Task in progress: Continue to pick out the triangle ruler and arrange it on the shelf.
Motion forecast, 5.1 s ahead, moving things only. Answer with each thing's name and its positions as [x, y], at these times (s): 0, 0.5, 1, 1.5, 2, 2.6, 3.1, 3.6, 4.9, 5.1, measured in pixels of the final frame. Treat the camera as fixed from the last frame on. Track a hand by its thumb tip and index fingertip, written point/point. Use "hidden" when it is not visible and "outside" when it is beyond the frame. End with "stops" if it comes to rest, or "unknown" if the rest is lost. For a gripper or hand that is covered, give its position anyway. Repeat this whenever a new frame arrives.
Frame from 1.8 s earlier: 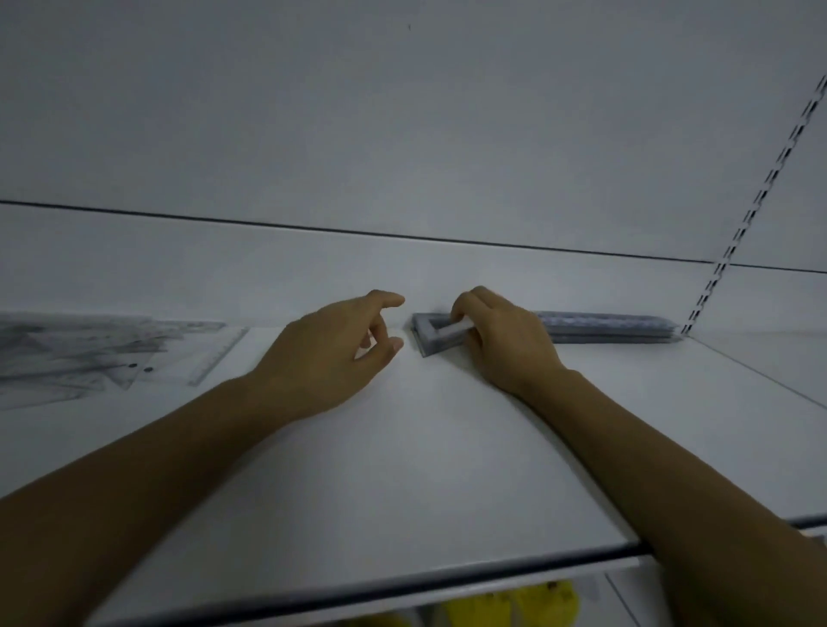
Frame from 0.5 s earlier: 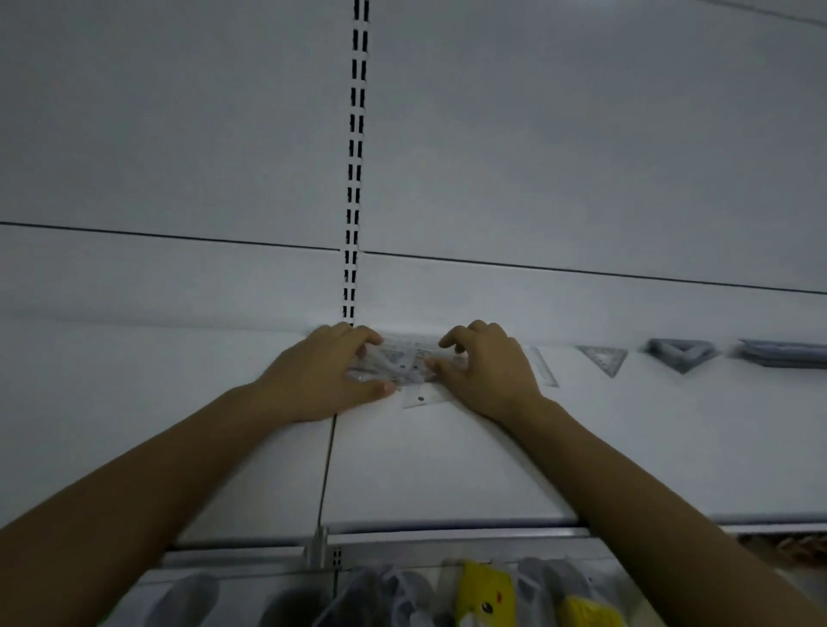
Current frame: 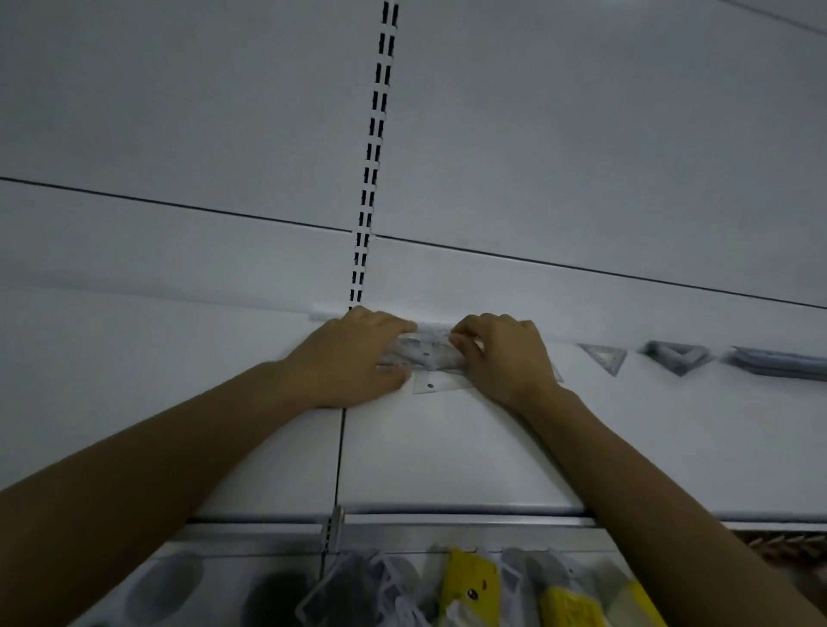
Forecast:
clear straight ruler: hidden [419, 302] [494, 224] [603, 218] [720, 322] [689, 352] [684, 356] [741, 358] stops
clear triangle ruler: hidden hidden [430, 268] [728, 277] outside [752, 349] [767, 340] [725, 342] [629, 356] [634, 357]
left hand: [418, 373]/[422, 327] [426, 310]/[425, 318] [420, 270]/[416, 277] [681, 280]/[672, 277] [799, 338]/[800, 319] [693, 371]/[714, 338] [713, 332]/[721, 301] [713, 338]/[694, 342] [615, 363]/[601, 356] [615, 355]/[602, 358]
right hand: [457, 331]/[455, 335] [489, 313]/[480, 312] [512, 282]/[511, 284] [736, 282]/[723, 292] outside outside/[824, 357] [784, 334]/[783, 345] [718, 349]/[720, 350] [631, 347]/[614, 352] [632, 343]/[621, 339]

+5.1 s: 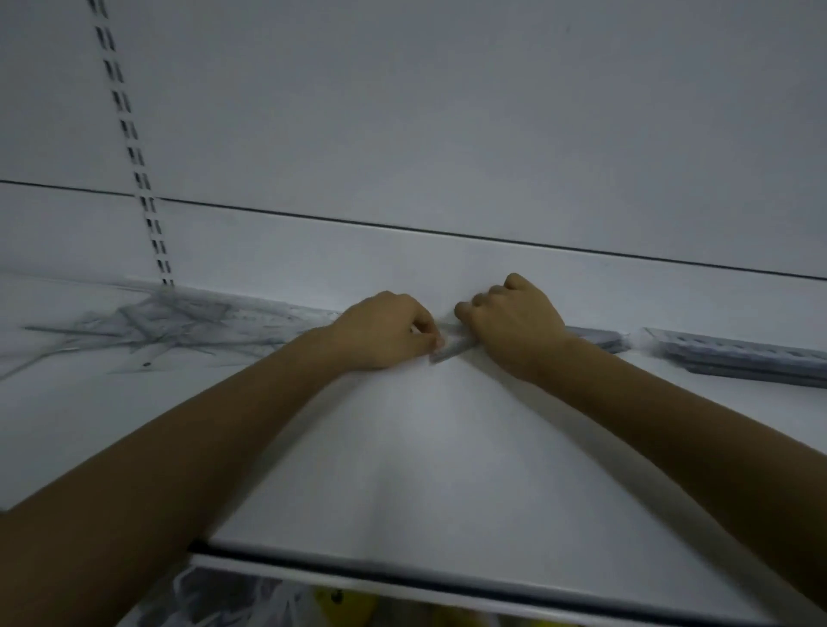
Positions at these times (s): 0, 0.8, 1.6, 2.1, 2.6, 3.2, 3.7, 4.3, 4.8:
clear triangle ruler: [450, 339] [379, 333] hidden hidden hidden hidden hidden hidden hidden
clear triangle ruler with bold numbers: hidden hidden [107, 244] [150, 186] [522, 266] [516, 266] [534, 295] [472, 331] [462, 336]
clear triangle ruler: hidden hidden [329, 275] [302, 271] [564, 306] [556, 332] [582, 338] stops
left hand: [443, 336]/[439, 340] [133, 337]/[199, 309] [86, 221]/[126, 238] [173, 200]/[175, 201] [553, 298]/[525, 274] [500, 285]/[510, 285] [501, 299]/[507, 268] [442, 340]/[443, 337] [447, 346]/[458, 338]
right hand: [477, 322]/[466, 316] [237, 309]/[274, 311] [320, 229]/[323, 238] [273, 216]/[259, 201] [551, 271]/[562, 276] [583, 334]/[569, 319] [603, 311]/[607, 265] [541, 360]/[528, 352] [492, 331]/[469, 323]

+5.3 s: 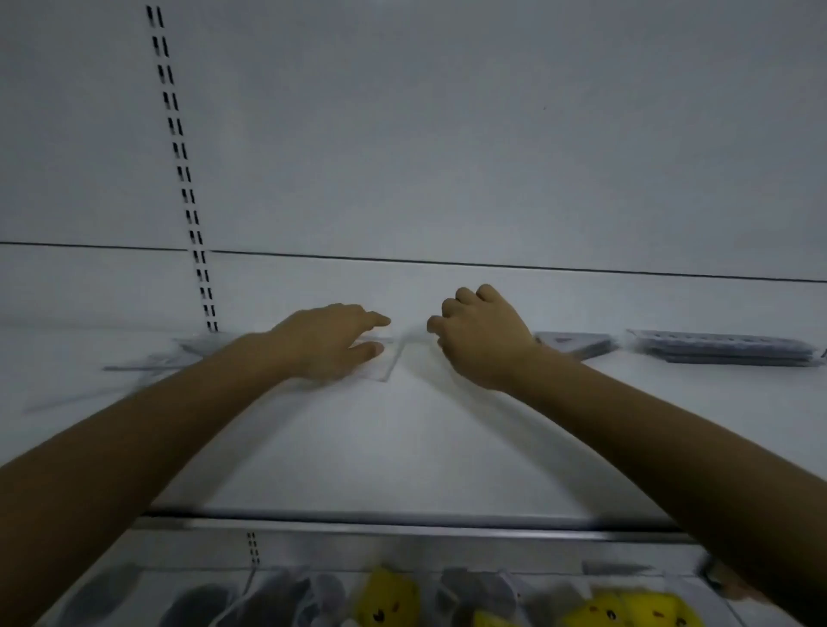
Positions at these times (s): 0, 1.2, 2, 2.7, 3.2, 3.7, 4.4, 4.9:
clear straight ruler: hidden [125, 264] [157, 269] [371, 247] [778, 255] [780, 314] [749, 334] [741, 347]
clear straight ruler: hidden hidden [304, 321] [386, 233] [705, 276] [735, 331] [723, 341] hidden
left hand: [386, 343]/[392, 316] [182, 285]/[197, 292] [206, 311]/[211, 300] [354, 279]/[369, 273] [643, 269]/[654, 264] [685, 314]/[692, 297] [705, 365]/[708, 304] [458, 331]/[470, 310]
right hand: [438, 336]/[430, 318] [310, 294]/[330, 261] [342, 305]/[345, 312] [441, 303]/[436, 296] [795, 290]/[783, 288] outside [773, 328]/[787, 318] [485, 284]/[485, 272]

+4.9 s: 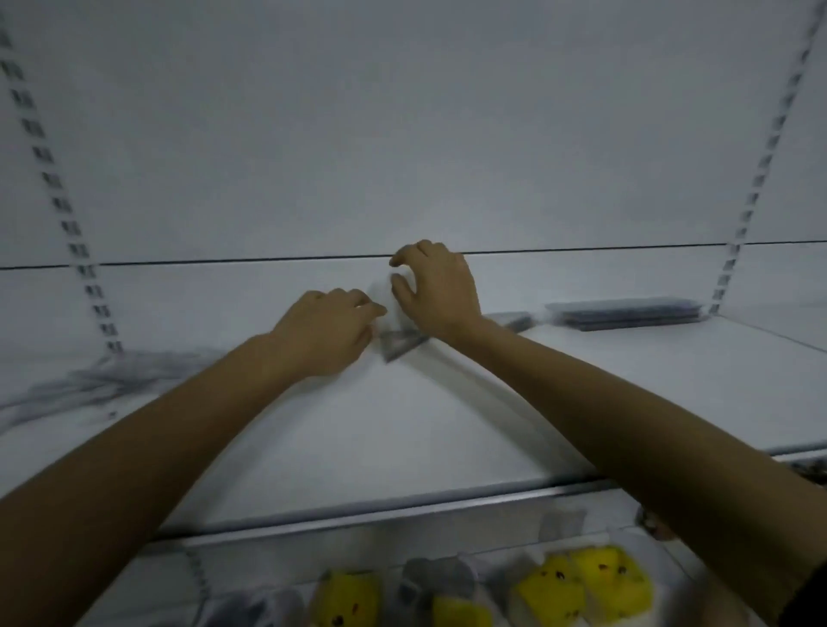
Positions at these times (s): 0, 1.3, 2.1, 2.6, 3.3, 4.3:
clear triangle ruler with bold numbers: hidden [270, 309] [240, 290] [365, 290] [475, 324] [504, 324]
clear triangle ruler with bold numbers: hidden hidden [88, 277] [300, 271] [390, 280] [395, 298]
left hand: [372, 323]/[385, 301] [176, 362]/[196, 335] [125, 279]/[129, 271] [328, 266]/[313, 275] [386, 291]/[381, 285] [385, 300]/[380, 296]
right hand: [395, 274]/[395, 262] [238, 303]/[261, 328] [224, 297]/[210, 289] [353, 287]/[362, 274] [507, 311]/[485, 308] [397, 289]/[396, 276]

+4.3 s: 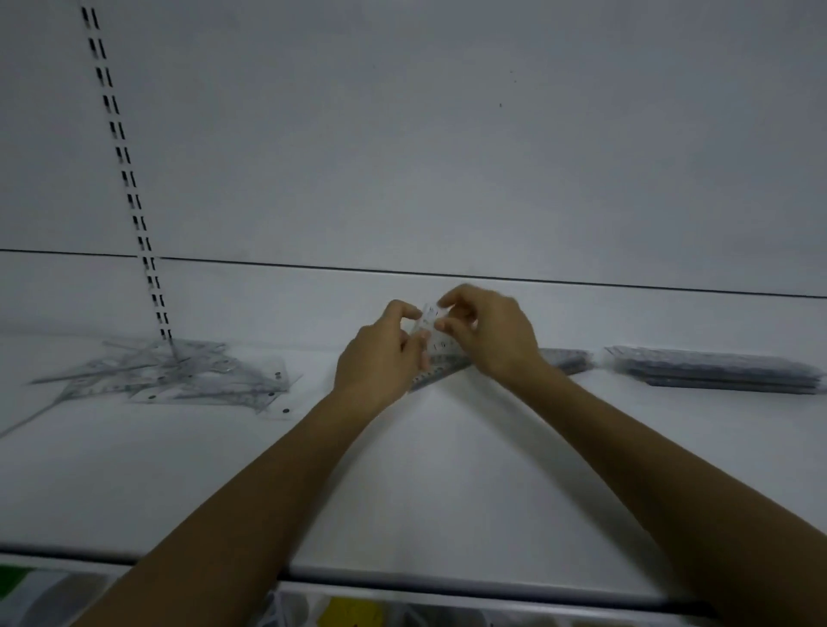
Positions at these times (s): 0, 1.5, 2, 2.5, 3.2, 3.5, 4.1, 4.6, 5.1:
clear triangle ruler with bold numbers: [432, 326] [432, 367] stops
clear triangle ruler: hidden hidden [247, 346] [239, 313] [323, 291] [498, 300] [528, 359] stops
clear straight ruler: hidden hidden hidden hidden [173, 310] [311, 336] [340, 352] [467, 333] [552, 319]
left hand: [423, 325]/[419, 318] [223, 366]/[239, 361] [171, 309]/[195, 325] [170, 298]/[195, 274] [244, 286]/[270, 295] [409, 353]/[419, 306] [448, 358]/[451, 334] [422, 354]/[416, 346] [521, 316]/[517, 293]
right hand: [438, 313]/[439, 299] [248, 368]/[276, 364] [264, 323]/[272, 348] [264, 317]/[257, 317] [323, 303]/[318, 301] [524, 310]/[517, 304] [566, 366]/[542, 347] [525, 331]/[523, 328] [603, 315]/[595, 314]

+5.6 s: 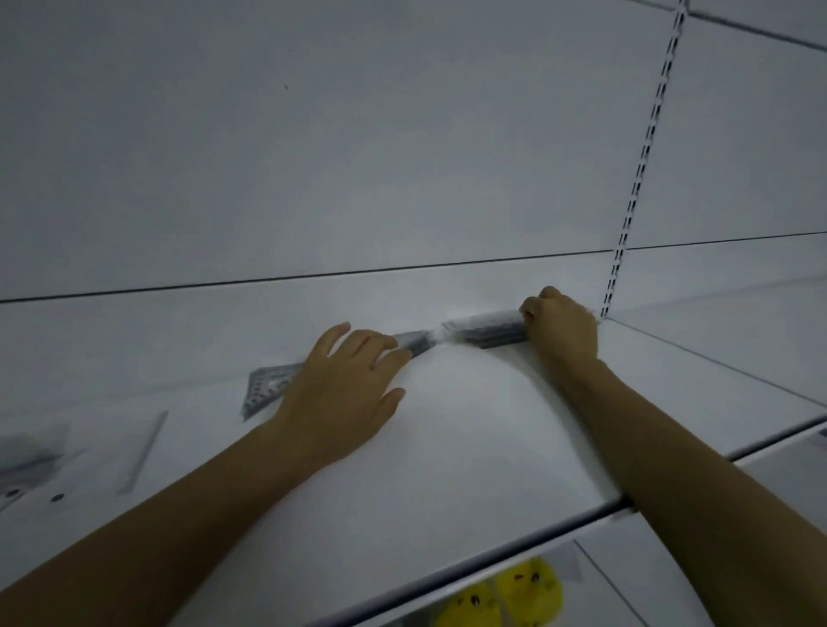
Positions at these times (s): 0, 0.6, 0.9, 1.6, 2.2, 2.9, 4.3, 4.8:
clear straight ruler: [488, 322] [532, 316] [532, 316] [532, 316] [532, 316] hidden hidden hidden
clear triangle ruler: hidden hidden hidden outside outside outside [169, 366] [189, 400]
clear triangle ruler with bold numbers: hidden hidden hidden hidden outside [117, 318] [212, 390] [324, 329]
left hand: [399, 386]/[396, 356] [322, 406]/[322, 382] outside outside outside outside [141, 354]/[178, 373] [192, 409]/[193, 326]
right hand: [545, 318]/[534, 318] [366, 313]/[357, 307] [48, 375]/[70, 375] outside outside [145, 322]/[147, 307] [229, 369]/[232, 375] [371, 327]/[358, 321]

